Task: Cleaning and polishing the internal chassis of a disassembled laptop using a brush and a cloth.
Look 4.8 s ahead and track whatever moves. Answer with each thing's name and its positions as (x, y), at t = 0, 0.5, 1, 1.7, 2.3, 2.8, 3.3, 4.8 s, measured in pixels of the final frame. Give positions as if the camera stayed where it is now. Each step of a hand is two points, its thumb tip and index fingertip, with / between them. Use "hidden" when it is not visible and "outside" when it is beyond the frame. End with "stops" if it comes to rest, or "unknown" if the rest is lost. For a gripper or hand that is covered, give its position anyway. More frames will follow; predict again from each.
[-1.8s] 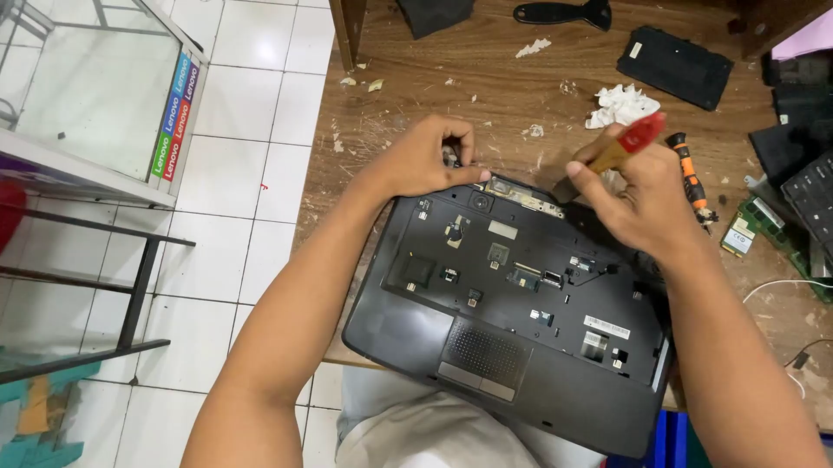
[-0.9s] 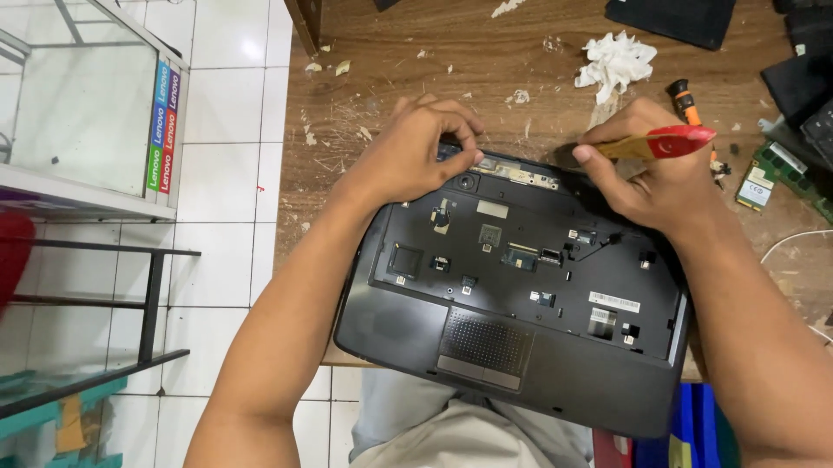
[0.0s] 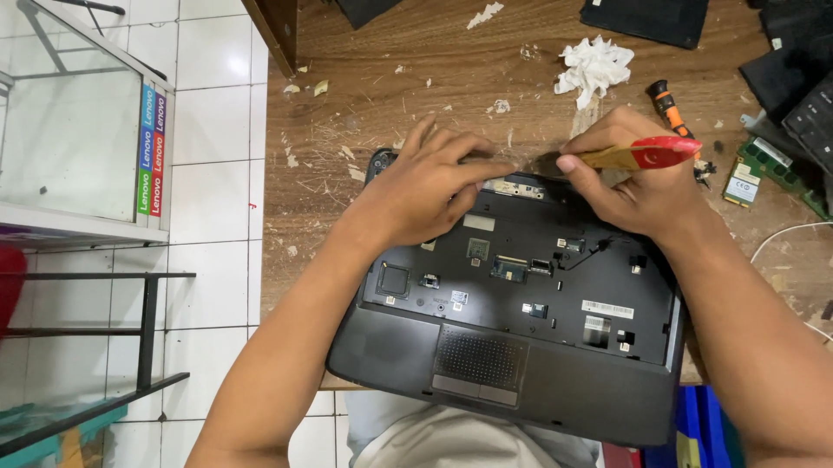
wooden paintbrush with red handle tip: (622, 156) (620, 154) (617, 152) (613, 162) (616, 163) (600, 168) (584, 182) (566, 172)
left hand: (464, 186)/(507, 170) (463, 184)/(504, 167) (468, 184)/(491, 174) (487, 188)/(481, 179) (472, 172)/(480, 166) (467, 170)/(482, 155) (445, 150)/(462, 144) (443, 159)/(458, 148)
right hand: (566, 158)/(574, 154) (561, 157)/(572, 152) (558, 155)/(568, 149) (572, 166)/(581, 176) (562, 165)/(573, 165) (555, 168)/(564, 169) (530, 194)/(533, 180) (531, 189)/(527, 180)

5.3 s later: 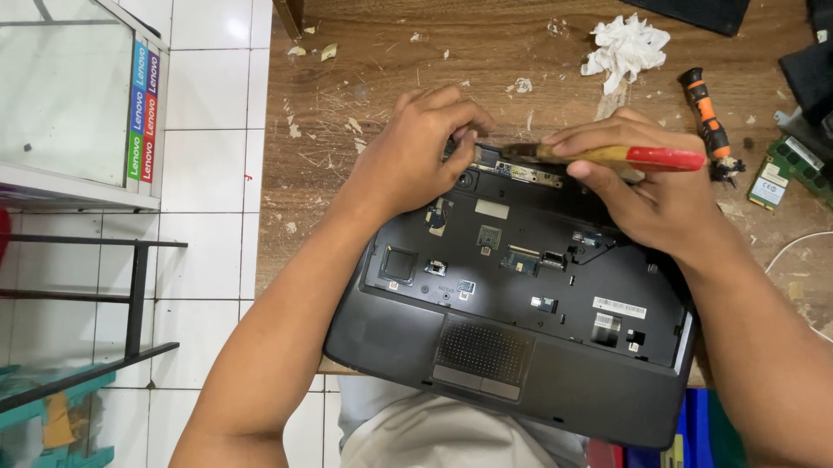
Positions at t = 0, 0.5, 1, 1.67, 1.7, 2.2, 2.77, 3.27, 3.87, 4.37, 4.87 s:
wooden paintbrush with red handle tip: (604, 155) (641, 144) (659, 134) (640, 144) (629, 149) (628, 157) (612, 160) (622, 163) (622, 168) (619, 175) (619, 175)
black disassembled laptop chassis: (515, 289) (517, 290) (519, 292) (522, 291) (522, 291) (519, 292) (526, 287) (509, 272) (511, 276) (523, 290) (526, 291)
left hand: (468, 142)/(483, 132) (472, 144)/(487, 136) (472, 148)/(488, 139) (474, 152)/(492, 140) (474, 152)/(492, 141) (476, 151)/(492, 138) (497, 136)/(509, 138) unknown
right hand: (566, 170)/(560, 156) (598, 157)/(587, 151) (621, 139)/(603, 151) (601, 156)/(600, 164) (591, 161)/(594, 166) (586, 170)/(596, 170) (570, 179)/(578, 169) (563, 180)/(575, 161) (566, 191)/(575, 170) (575, 185)/(587, 180) (578, 184)/(586, 181)

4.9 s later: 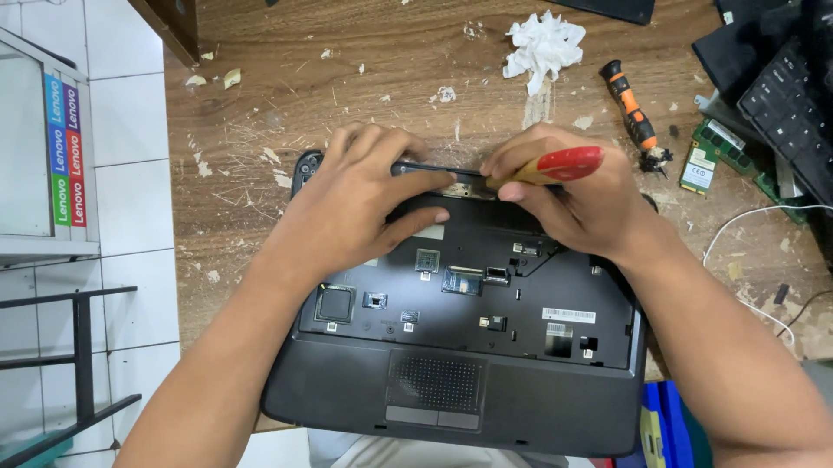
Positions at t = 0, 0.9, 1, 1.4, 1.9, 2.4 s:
wooden paintbrush with red handle tip: (538, 170) (552, 157) (533, 173) (494, 182) (479, 237) (431, 190)
left hand: (442, 213)/(444, 178) (415, 184)/(420, 169) (426, 182)/(428, 162) (457, 224)/(448, 152) (483, 278)/(485, 215) (428, 224)/(428, 200)
right hand: (499, 184)/(507, 180) (508, 171)/(523, 179) (492, 195)/(502, 174) (479, 214)/(477, 179) (487, 234)/(486, 213) (494, 187)/(498, 171)

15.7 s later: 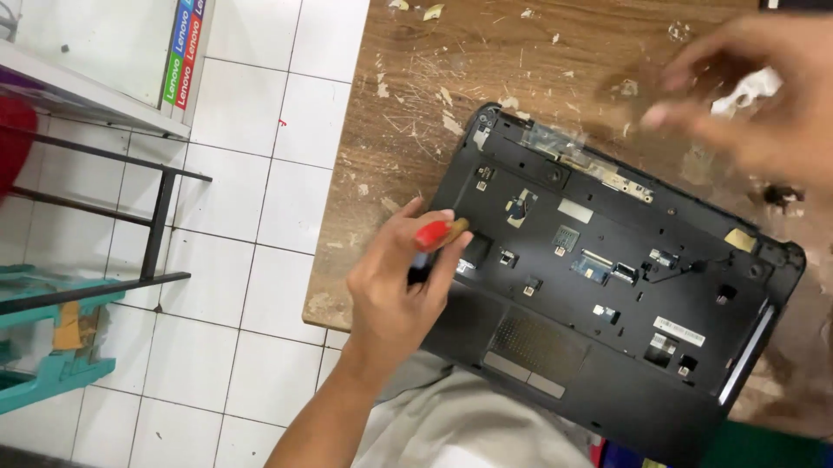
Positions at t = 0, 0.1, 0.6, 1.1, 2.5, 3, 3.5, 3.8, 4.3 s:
wooden paintbrush with red handle tip: (442, 234) (448, 246) (513, 240) (552, 202) (540, 182) (577, 50) (571, 24) (556, 21) (559, 32)
black disassembled laptop chassis: (592, 291) (585, 292) (589, 279) (582, 275) (584, 273) (590, 275) stops
left hand: (462, 236)/(445, 225) (468, 241)/(458, 221) (461, 272)/(433, 234) (442, 276)/(411, 234) (434, 270)/(415, 228) (435, 267)/(418, 227) (436, 267)/(418, 228) (437, 267)/(420, 230) (438, 268)/(423, 232)
right hand: (662, 114)/(679, 73) (564, 236)/(560, 169) (485, 243)/(483, 225) (497, 197)/(504, 183) (490, 185)/(496, 166) (522, 63)/(537, 61) (528, 42)/(561, 54) (528, 34)/(562, 45) (537, 49)/(564, 66)

